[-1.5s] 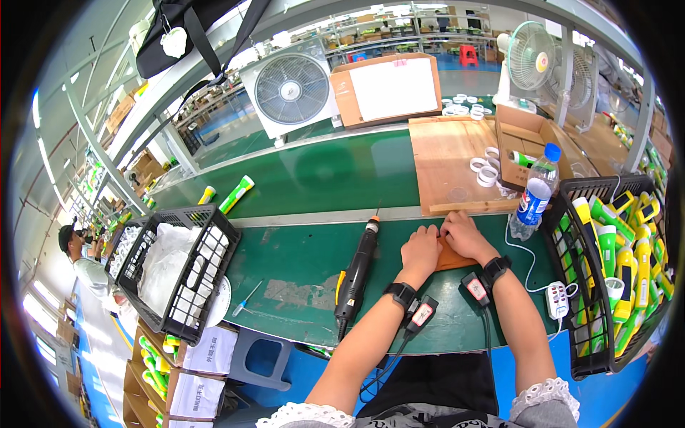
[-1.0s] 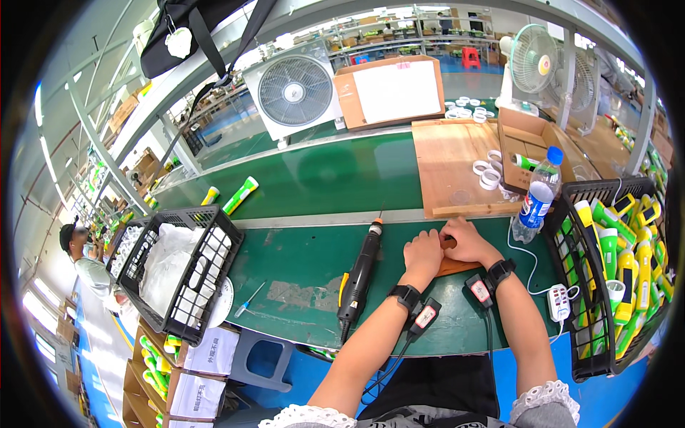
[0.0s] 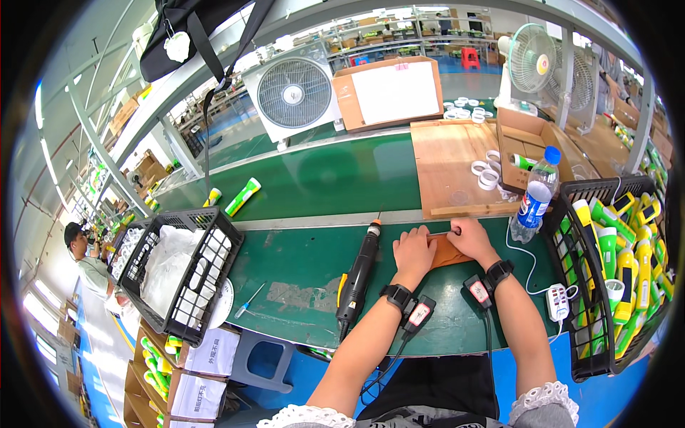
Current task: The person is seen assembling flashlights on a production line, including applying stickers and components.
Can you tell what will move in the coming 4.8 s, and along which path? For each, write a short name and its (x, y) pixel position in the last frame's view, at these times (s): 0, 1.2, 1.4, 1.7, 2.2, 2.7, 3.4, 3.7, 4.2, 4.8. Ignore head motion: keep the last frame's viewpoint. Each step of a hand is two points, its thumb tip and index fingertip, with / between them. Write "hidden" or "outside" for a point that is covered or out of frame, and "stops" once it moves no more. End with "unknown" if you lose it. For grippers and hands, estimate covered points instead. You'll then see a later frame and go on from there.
left hand: (431, 242)/(426, 237) (436, 228)/(433, 225) (437, 228)/(436, 224) (438, 228)/(436, 229) (440, 231)/(439, 228) (442, 235)/(438, 228) (441, 234)/(435, 227) (444, 236)/(436, 228) (449, 239)/(439, 226) (451, 236)/(439, 228)
right hand: (451, 234)/(459, 233) (442, 230)/(439, 224) (445, 226)/(441, 221) (442, 231)/(443, 229) (445, 225)/(448, 225) (448, 221)/(447, 223) (439, 232)/(441, 228) (441, 230)/(445, 230) (441, 229)/(446, 230) (451, 214)/(452, 223)

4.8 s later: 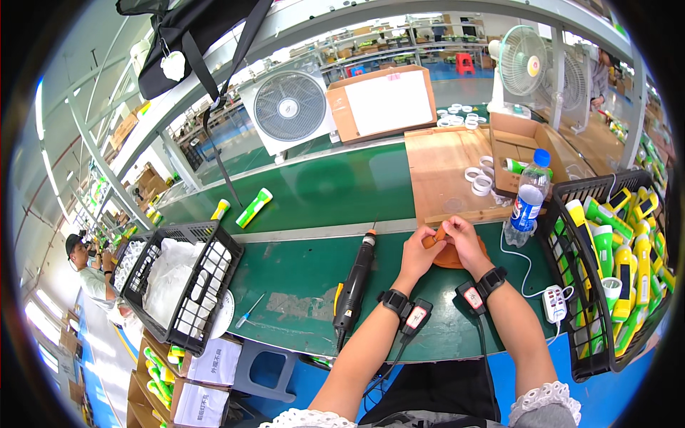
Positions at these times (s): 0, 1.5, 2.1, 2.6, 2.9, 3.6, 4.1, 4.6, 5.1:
orange cloth: (448, 253) (446, 255) (446, 250) (447, 248) (448, 248) (446, 248) (437, 249) (434, 252) (431, 251)
left hand: (445, 242)/(434, 236) (442, 244)/(431, 241) (450, 241)/(436, 237) (446, 248)/(433, 239) (441, 248)/(434, 236) (436, 244)/(424, 231) (411, 244)/(406, 224) (444, 255)/(441, 237) (440, 252)/(435, 245)
right hand: (444, 221)/(446, 230) (436, 233)/(440, 237) (449, 218)/(447, 229) (450, 216)/(446, 225) (449, 216)/(442, 233) (458, 213)/(454, 228) (453, 215)/(456, 231) (454, 215)/(458, 234) (439, 226)/(448, 242)

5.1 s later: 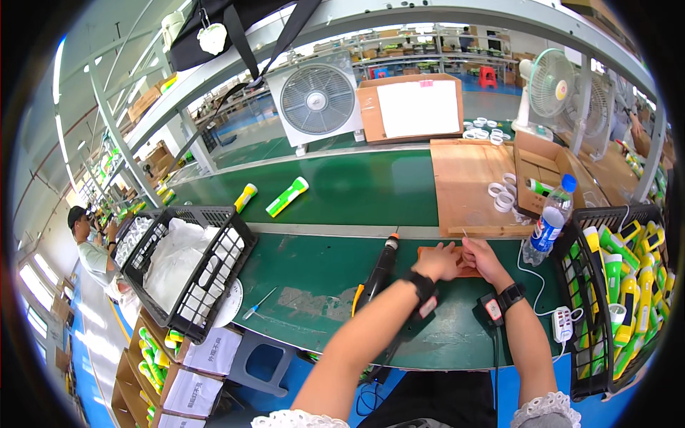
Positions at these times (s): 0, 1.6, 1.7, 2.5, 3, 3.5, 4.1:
green and yellow flashlight: (287, 197) (325, 192) (350, 165) (492, 269) (472, 255) stops
left hand: (458, 264)/(452, 257) (318, 218)/(303, 207) (351, 190)/(343, 185) (452, 236)/(462, 243) (456, 243)/(457, 247) (454, 243)/(458, 248) (452, 239)/(464, 250)
right hand: (461, 238)/(468, 254) (465, 239)/(469, 254) (463, 233)/(462, 249) (459, 291)/(465, 262) (457, 303)/(463, 271) (456, 302)/(462, 272) (456, 299)/(458, 274)

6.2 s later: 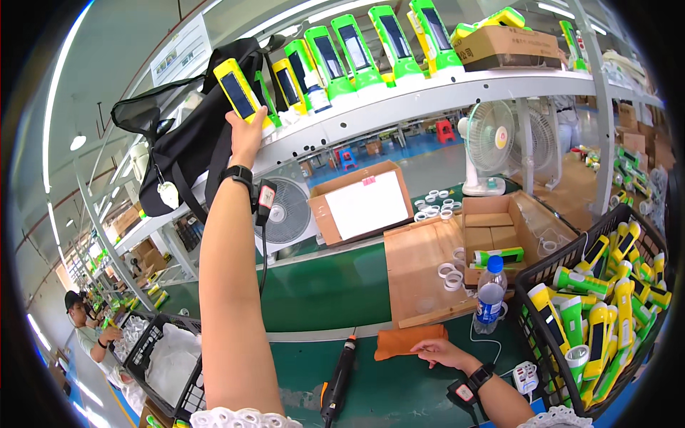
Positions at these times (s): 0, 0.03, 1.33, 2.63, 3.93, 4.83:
green and yellow flashlight: (242, 94) (241, 94) (278, 84) hidden (278, 95) (278, 95)
green and yellow flashlight: (232, 324) (232, 324) (232, 324) (232, 324) (249, 306) (311, 339)
left hand: (263, 107)/(243, 111) (263, 107)/(244, 110) (303, 102)/(271, 103) (306, 356)/(300, 342) (258, 331)/(234, 310) (304, 329)/(325, 319)

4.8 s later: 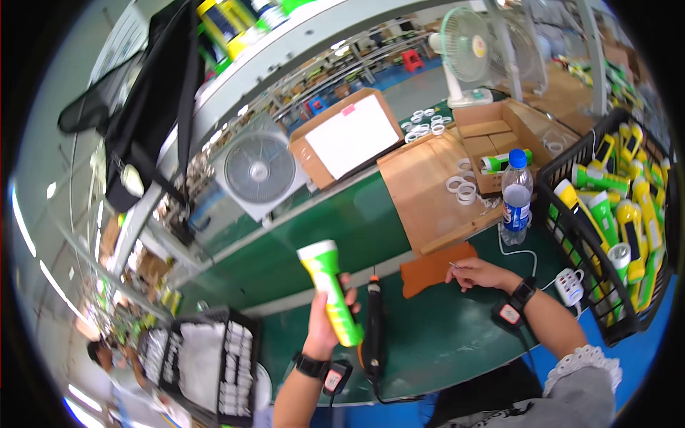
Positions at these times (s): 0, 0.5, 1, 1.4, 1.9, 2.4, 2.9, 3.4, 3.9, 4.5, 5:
small metal blade: (457, 266) (456, 278) (456, 291) (455, 302) (465, 289) (478, 266) (488, 248) (489, 242) (472, 239) (466, 252) (476, 250)
green and yellow flashlight: (332, 294) (438, 278) (436, 284) (421, 287) (427, 287) (435, 278) (437, 278) (440, 276) (441, 278) (447, 276) (451, 277)
left hand: (320, 284)/(340, 266) (427, 251)/(429, 249) (435, 253)/(433, 251) (424, 249)/(427, 248) (425, 253)/(415, 245) (438, 256)/(425, 244) (433, 256)/(436, 253) (432, 255)/(437, 247) (438, 256)/(439, 248) (444, 255)/(452, 250) (446, 255)/(461, 256)
right hand: (455, 270)/(452, 282) (446, 281)/(452, 273) (455, 297)/(454, 283) (453, 302)/(460, 304) (472, 320)/(471, 292) (449, 293)/(467, 278) (494, 249)/(491, 232) (495, 252)/(493, 233) (479, 247)/(474, 231) (468, 254)/(461, 246) (469, 254)/(464, 248)

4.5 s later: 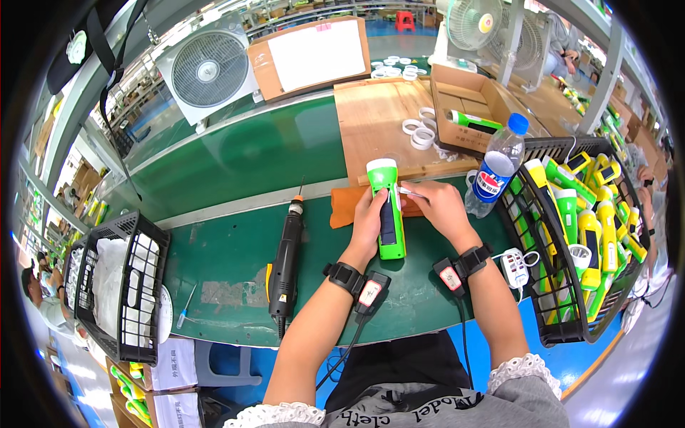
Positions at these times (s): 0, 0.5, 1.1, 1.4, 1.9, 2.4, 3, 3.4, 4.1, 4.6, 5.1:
green and yellow flashlight: (387, 209) (392, 210) (365, 201) (378, 186) (368, 186) (371, 196) (372, 206) (375, 207) (359, 195) (358, 191) (355, 190)
left hand: (385, 189)/(394, 188) (387, 189)/(403, 197) (344, 183)/(376, 184) (364, 182)/(372, 169) (360, 185)/(369, 173) (364, 188)/(384, 174) (366, 202)/(393, 178) (369, 203)/(394, 178) (376, 192)/(365, 172) (360, 190)/(369, 175) (348, 194)/(369, 169)
right hand: (412, 196)/(406, 185) (414, 195)/(410, 188) (394, 237)/(373, 213) (391, 230)/(399, 195) (389, 231)/(397, 201) (409, 191)/(404, 190) (408, 192)/(400, 186) (406, 194)/(404, 195) (383, 218)/(387, 193) (374, 225)/(385, 203) (375, 237)/(381, 214)

